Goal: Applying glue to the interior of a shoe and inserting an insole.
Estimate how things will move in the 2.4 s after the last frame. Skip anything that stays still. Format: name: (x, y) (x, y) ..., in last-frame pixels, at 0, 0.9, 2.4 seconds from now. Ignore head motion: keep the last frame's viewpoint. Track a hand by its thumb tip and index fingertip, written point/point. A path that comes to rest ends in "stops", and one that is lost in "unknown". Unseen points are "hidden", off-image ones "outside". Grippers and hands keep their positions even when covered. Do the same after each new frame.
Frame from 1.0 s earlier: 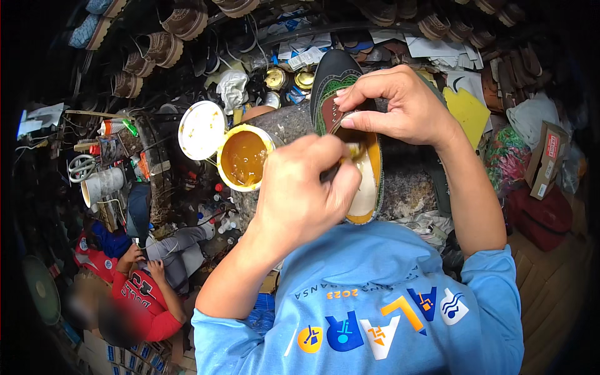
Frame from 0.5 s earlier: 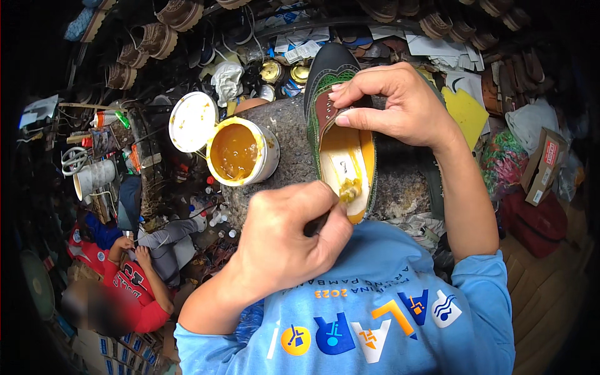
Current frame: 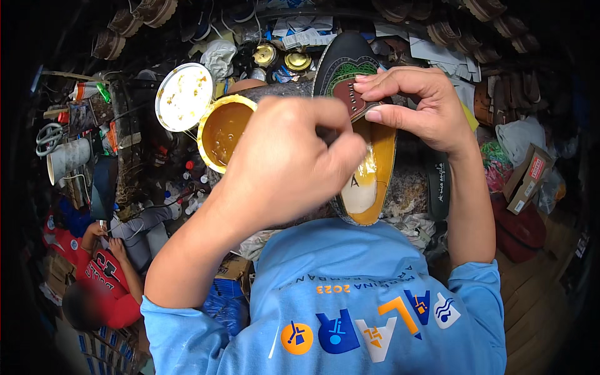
small glue brush: (353, 196) (358, 184) (349, 165)
left hand: (343, 139)/(336, 142) (342, 188)/(356, 180) (327, 211)/(357, 188)
right hand: (370, 115)/(366, 97) (376, 120)/(372, 100) (360, 114)/(365, 110)

